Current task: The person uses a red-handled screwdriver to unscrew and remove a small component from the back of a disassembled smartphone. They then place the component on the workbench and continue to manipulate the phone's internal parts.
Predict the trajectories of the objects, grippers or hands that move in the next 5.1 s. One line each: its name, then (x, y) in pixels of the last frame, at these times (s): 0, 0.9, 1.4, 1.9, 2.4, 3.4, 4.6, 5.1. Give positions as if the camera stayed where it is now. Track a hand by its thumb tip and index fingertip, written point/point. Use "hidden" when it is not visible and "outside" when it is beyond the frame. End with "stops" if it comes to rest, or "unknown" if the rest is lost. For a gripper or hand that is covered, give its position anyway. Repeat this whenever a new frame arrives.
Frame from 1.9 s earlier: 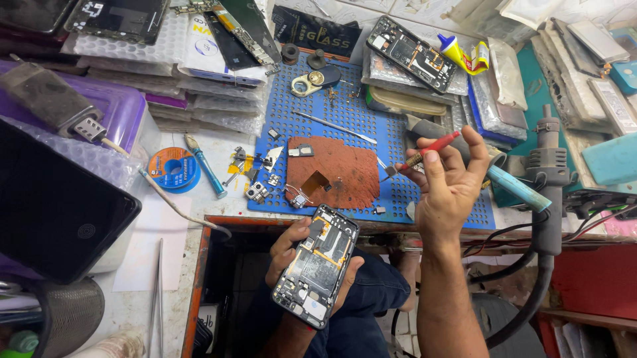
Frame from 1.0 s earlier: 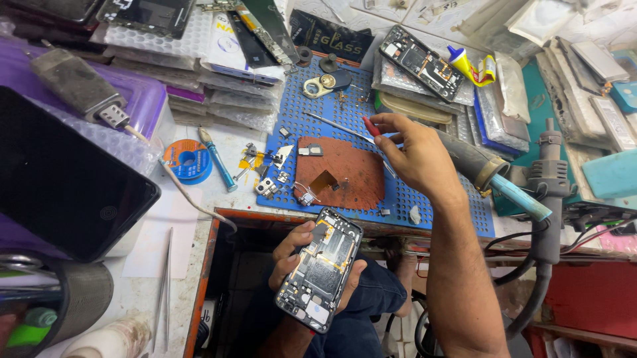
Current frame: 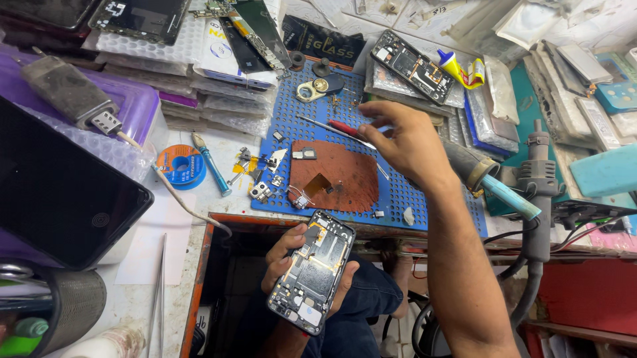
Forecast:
opened smartphone chassis with white lower modules: (313, 271) (309, 271) (310, 259) (310, 258) (313, 261) (310, 259) (306, 258) (305, 257)
flex cable component with copper foil: (312, 189) (323, 180) (344, 179) (349, 206) (395, 188) (361, 170) stops
tiny silver and black phone module: (378, 213) (378, 213) (378, 213) (378, 213) (378, 213) (380, 215) (331, 192) (318, 206)
left hand: (355, 267)/(292, 258) (353, 267)/(289, 256) (349, 253)/(291, 249) (355, 260)/(295, 252) (346, 260)/(297, 251) (344, 256)/(297, 249) (340, 255)/(292, 247) (338, 254)/(291, 248)
right hand: (363, 130)/(363, 108) (338, 174)/(333, 160) (360, 193)/(348, 193) (361, 235)/(352, 218) (397, 196)/(414, 187) (386, 220)/(387, 207) (342, 205)/(333, 190) (327, 221)/(322, 205)

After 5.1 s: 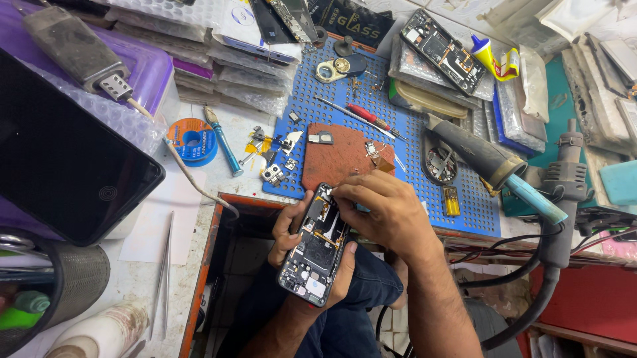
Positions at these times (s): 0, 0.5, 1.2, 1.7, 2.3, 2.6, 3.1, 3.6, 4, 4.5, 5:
opened smartphone chassis with white lower modules: (317, 245) (314, 245) (315, 245) (314, 246) (314, 243) (317, 247) (356, 236) (340, 243) stops
tiny silver and black phone module: (333, 192) (324, 192) (326, 192) (323, 192) (323, 192) (326, 194) (358, 185) (337, 196) (335, 196) (334, 196) (343, 196)
left hand: (350, 244)/(304, 234) (349, 243)/(303, 233) (350, 243)/(304, 235) (350, 243)/(304, 235) (351, 244)/(303, 230) (356, 251)/(306, 222) (382, 294)/(347, 229) (317, 233)/(311, 198) (332, 248)/(309, 188) stops
right hand: (341, 208)/(339, 192) (335, 207)/(331, 190) (336, 205)/(335, 193) (334, 210)/(329, 195) (354, 209)/(332, 195) (376, 209)/(382, 181) (383, 213)/(387, 187) (366, 220)/(370, 191) (366, 220)/(372, 198) (338, 209)/(346, 194) (340, 205)/(347, 195)

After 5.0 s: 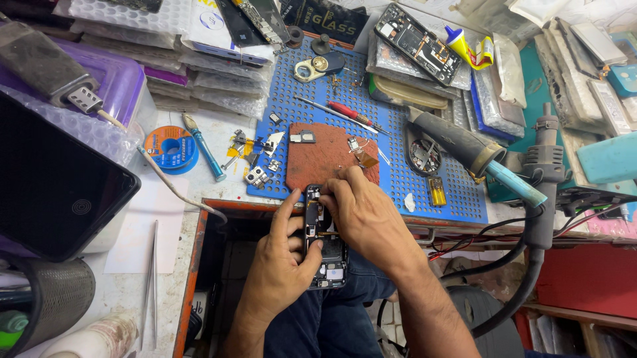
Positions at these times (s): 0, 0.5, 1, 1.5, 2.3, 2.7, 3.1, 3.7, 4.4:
flex cable component with copper foil: (361, 154) (361, 154) (362, 151) (334, 212) (326, 212) (328, 216) (330, 213) stops
tiny silver and black phone module: (323, 192) (359, 194) stops
left hand: (319, 243)/(294, 189) (319, 243)/(294, 188) (319, 244)/(295, 190) (321, 243)/(299, 187) (326, 233)/(303, 187) (329, 233)/(303, 187) (329, 232)/(304, 186) (335, 229)/(305, 183) (335, 225)/(305, 182)
right hand: (322, 201)/(329, 191) (362, 200)/(370, 188) (372, 163)/(375, 154) (342, 227)/(343, 215) (334, 224)/(332, 210) (334, 217)/(331, 203) (336, 216)/(330, 200) (344, 206)/(345, 173) (335, 189)/(337, 147)

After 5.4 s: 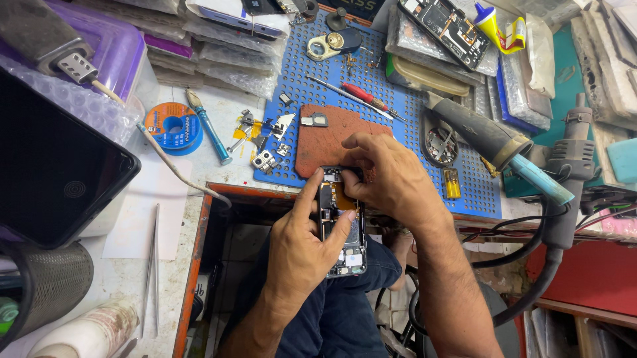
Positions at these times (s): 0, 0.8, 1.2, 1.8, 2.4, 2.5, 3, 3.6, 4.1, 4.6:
red-handled screwdriver: (372, 100) (372, 100) (372, 100) (372, 100) (417, 85) (432, 98) (397, 136) (401, 136) (398, 136) (396, 136)
left hand: (351, 218)/(319, 171) (349, 221)/(318, 169) (337, 226)/(306, 171) (345, 229)/(312, 175) stops
right hand: (348, 176)/(351, 140) (437, 145)/(454, 123) (435, 170)/(440, 154) (406, 111)/(406, 95) (418, 97)/(450, 42) (432, 116)/(507, 65) (390, 148)/(446, 113) (395, 147)/(452, 115) (388, 147)/(442, 116) (386, 148)/(442, 112)

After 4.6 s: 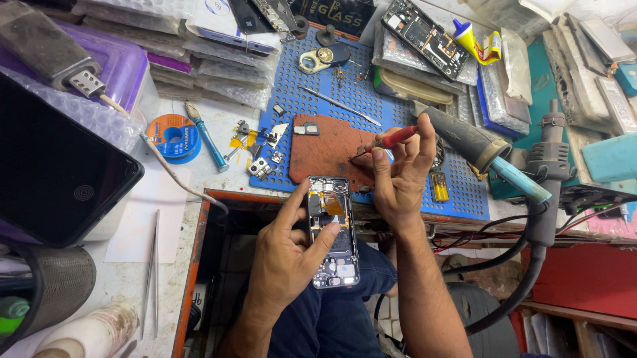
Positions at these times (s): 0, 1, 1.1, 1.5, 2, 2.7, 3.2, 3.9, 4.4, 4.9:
red-handled screwdriver: (384, 142) (382, 144) (382, 144) (381, 150) (388, 194) (358, 224) (350, 224) (348, 221) stops
left hand: (334, 228)/(306, 179) (334, 228)/(305, 179) (335, 228)/(305, 179) (332, 238)/(314, 190) (333, 235)/(312, 186) (320, 233)/(309, 184) stops
right hand: (374, 153)/(424, 118) (372, 155)/(420, 126) (372, 154)/(420, 123) (373, 162)/(417, 135) (381, 193)/(429, 206) (373, 255)/(359, 222) (360, 277)/(357, 254) (362, 278)/(356, 252) (346, 248)/(355, 248) (343, 230)/(361, 245)

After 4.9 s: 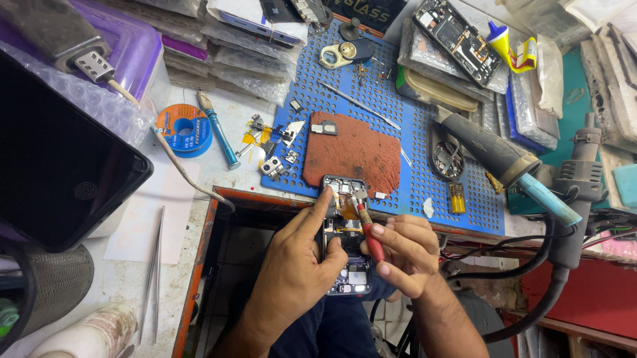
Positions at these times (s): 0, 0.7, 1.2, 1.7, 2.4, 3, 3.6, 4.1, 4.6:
red-handled screwdriver: (367, 227) (366, 225) (371, 225) (377, 218) (377, 221) (378, 217) (380, 221) (381, 222) (375, 214)
right hand: (361, 241)/(383, 262) (352, 247)/(373, 262) (362, 245)/(385, 251) (374, 237)/(386, 230) (366, 236)/(384, 221) (380, 225)/(388, 213) (376, 231)/(385, 215) (371, 234)/(384, 214) (373, 229)/(380, 211)

